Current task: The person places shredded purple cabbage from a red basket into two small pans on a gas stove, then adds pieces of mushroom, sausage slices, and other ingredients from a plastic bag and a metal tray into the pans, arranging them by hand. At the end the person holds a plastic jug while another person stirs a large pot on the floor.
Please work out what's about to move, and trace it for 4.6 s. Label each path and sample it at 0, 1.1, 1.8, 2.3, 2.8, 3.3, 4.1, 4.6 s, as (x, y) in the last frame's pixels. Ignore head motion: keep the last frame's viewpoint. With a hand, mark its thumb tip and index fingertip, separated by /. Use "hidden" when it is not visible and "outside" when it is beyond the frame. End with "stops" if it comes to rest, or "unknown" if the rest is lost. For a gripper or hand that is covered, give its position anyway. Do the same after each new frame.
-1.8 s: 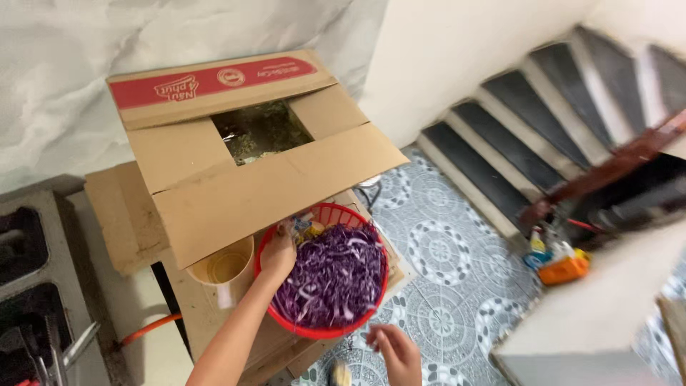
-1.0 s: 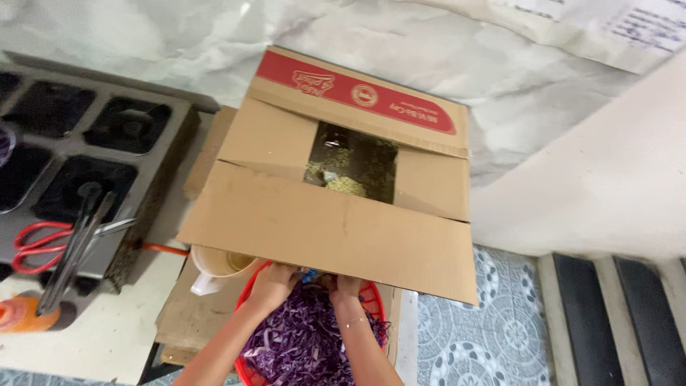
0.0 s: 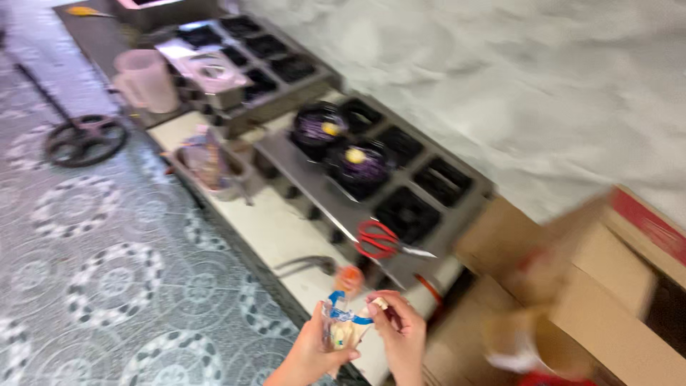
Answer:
clear and blue enoki mushroom packet: (343, 324) (293, 143) (288, 157) (278, 148) (273, 151) (270, 144) (271, 144) (268, 130)
bunch of white enoki mushrooms: (378, 305) (377, 183) stops
left hand: (354, 347)/(341, 306) (299, 181)/(308, 164) (282, 180)/(294, 165) (292, 198)/(295, 192) (287, 208)/(296, 197) (283, 196)/(298, 175) (285, 200)/(290, 184) (281, 181)/(288, 170)
right hand: (371, 305)/(371, 296) (324, 186)/(325, 180) (285, 211)/(297, 194) (283, 184)/(300, 162) (273, 183)/(282, 173) (284, 177)/(292, 173) (276, 166)/(282, 159) (278, 151)/(283, 147)

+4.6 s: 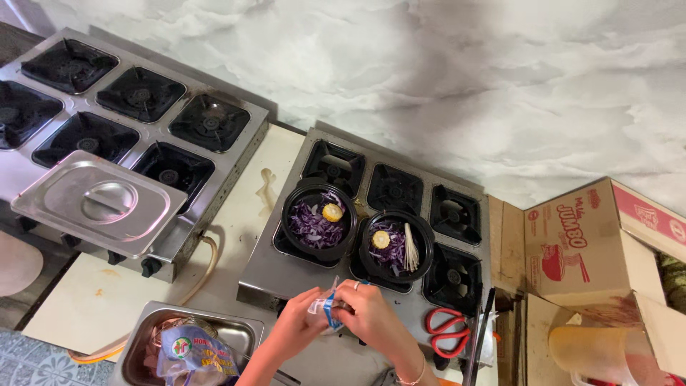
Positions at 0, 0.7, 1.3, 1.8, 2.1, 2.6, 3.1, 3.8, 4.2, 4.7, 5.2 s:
clear and blue enoki mushroom packet: (326, 310) (318, 300) (287, 301) (291, 306) (326, 316) outside outside outside hidden hidden hidden
bunch of white enoki mushrooms: hidden (338, 281) (330, 211) (301, 221) stops
left hand: (327, 326)/(328, 305) (326, 317)/(329, 306) (297, 318)/(297, 302) (293, 325)/(297, 306) (307, 335)/(320, 311) outside outside outside outside outside outside
right hand: (331, 312)/(335, 302) (332, 287)/(336, 282) (343, 203)/(342, 203) (329, 246)/(329, 237) (337, 349)/(335, 310) outside outside outside outside/(592, 385) (419, 376)/(417, 369) (341, 303)/(340, 295)

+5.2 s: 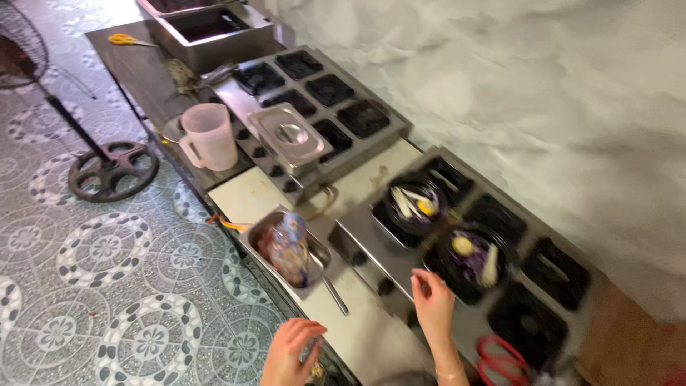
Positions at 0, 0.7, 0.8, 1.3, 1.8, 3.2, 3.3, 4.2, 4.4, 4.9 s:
clear and purple plastic bag of meatballs: (287, 247) (292, 256) (291, 261) (286, 268) (323, 276) (396, 367) (394, 367) (374, 342) (375, 354) (361, 355)
left hand: (319, 343)/(321, 332) (280, 267)/(279, 248) (280, 275)/(273, 268) (276, 260)/(265, 261) (309, 252)/(297, 262) (371, 338)/(358, 339) (369, 343)/(357, 342) (414, 384)/(398, 379) (403, 340)/(390, 341) (395, 323)/(383, 326)
right hand: (413, 276)/(415, 270) (297, 272)/(293, 263) (291, 288)/(287, 278) (285, 304)/(292, 299) (321, 323)/(332, 318) (354, 331)/(354, 330) (357, 327)/(357, 324) (380, 344)/(368, 343) (398, 346)/(383, 339) (405, 348)/(394, 342)

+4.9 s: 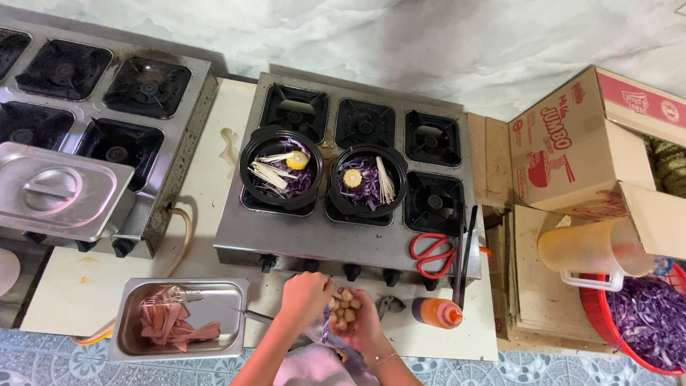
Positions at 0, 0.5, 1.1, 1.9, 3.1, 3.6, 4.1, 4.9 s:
clear and purple plastic bag of meatballs: (322, 330) (318, 330) (343, 320) (346, 319) (346, 320) (328, 307) (328, 304) (337, 302)
handful of small tan meatballs: (343, 309) (340, 311) (384, 205) (389, 198) (364, 195) stops
left hand: (331, 281)/(324, 289) (326, 278)/(321, 287) (324, 280)/(319, 290) (331, 282)/(322, 294) (321, 279)/(314, 284) (362, 320)/(352, 322) (397, 332)/(387, 334) (349, 281)/(342, 285)
right hand: (353, 288)/(341, 291) (355, 288)/(342, 291) (395, 182)/(382, 186) (394, 184)/(392, 173) (358, 235)/(350, 235) (312, 317)/(311, 317) (311, 308)/(312, 312) (351, 290)/(355, 303)

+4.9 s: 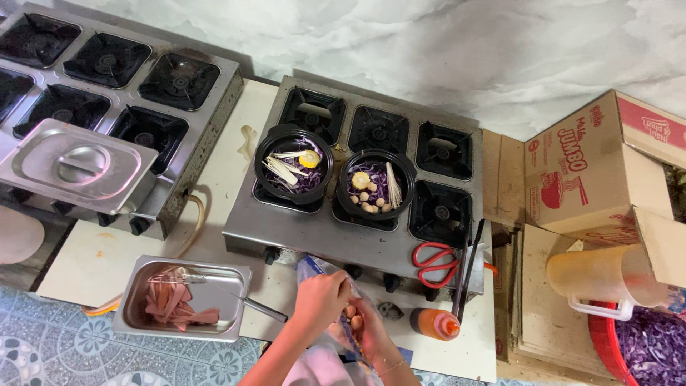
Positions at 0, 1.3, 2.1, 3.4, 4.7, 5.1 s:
clear and purple plastic bag of meatballs: (334, 302) (346, 295) (347, 294) (344, 293) (335, 299) (337, 305)
handful of small tan meatballs: (354, 318) (321, 195) (325, 173) (297, 182) (285, 181) (285, 181)
left hand: (348, 282)/(341, 286) (322, 284)/(315, 289) (319, 284)/(313, 288) (316, 284)/(311, 287) (331, 285)/(324, 296) (336, 284)/(337, 296)
right hand: (350, 293)/(353, 306) (326, 173)/(316, 171) (328, 154)/(326, 149) (322, 148)/(320, 141) (340, 341)/(358, 290) (359, 317)/(355, 299)

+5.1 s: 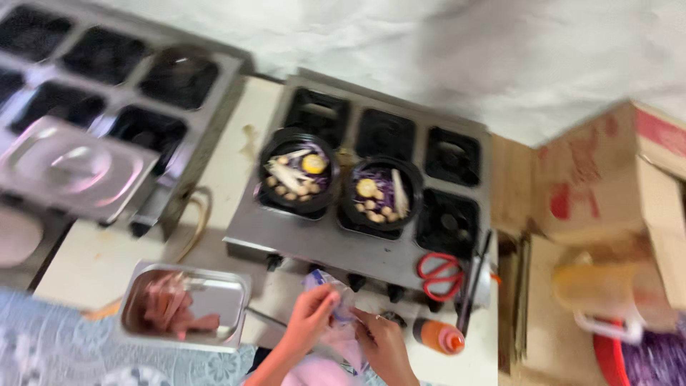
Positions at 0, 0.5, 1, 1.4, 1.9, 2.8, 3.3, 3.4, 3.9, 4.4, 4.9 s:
clear and purple plastic bag of meatballs: (337, 313) (266, 227) (236, 167) stops
handful of pink sausage slices: hidden hidden hidden hidden (171, 297) (169, 303) (189, 308) (188, 306) (261, 248) (311, 163) (305, 167)
left hand: (337, 296)/(337, 308) (161, 305)/(172, 300) (127, 312)/(123, 295) (135, 306)/(137, 288) (135, 297)/(133, 287) (129, 302)/(132, 289) (125, 309)/(126, 295) (127, 308)/(129, 296) (189, 285)/(196, 272) (260, 285)/(264, 274) (264, 234)/(267, 219)
right hand: (359, 329)/(355, 311) (274, 212)/(276, 221) (204, 271)/(208, 261) (172, 295)/(186, 287) (154, 289)/(160, 286) (154, 312)/(157, 306) (172, 310)/(178, 305) (173, 308)/(178, 305) (248, 257)/(252, 249) (316, 178)/(317, 162) (307, 177)/(303, 164)

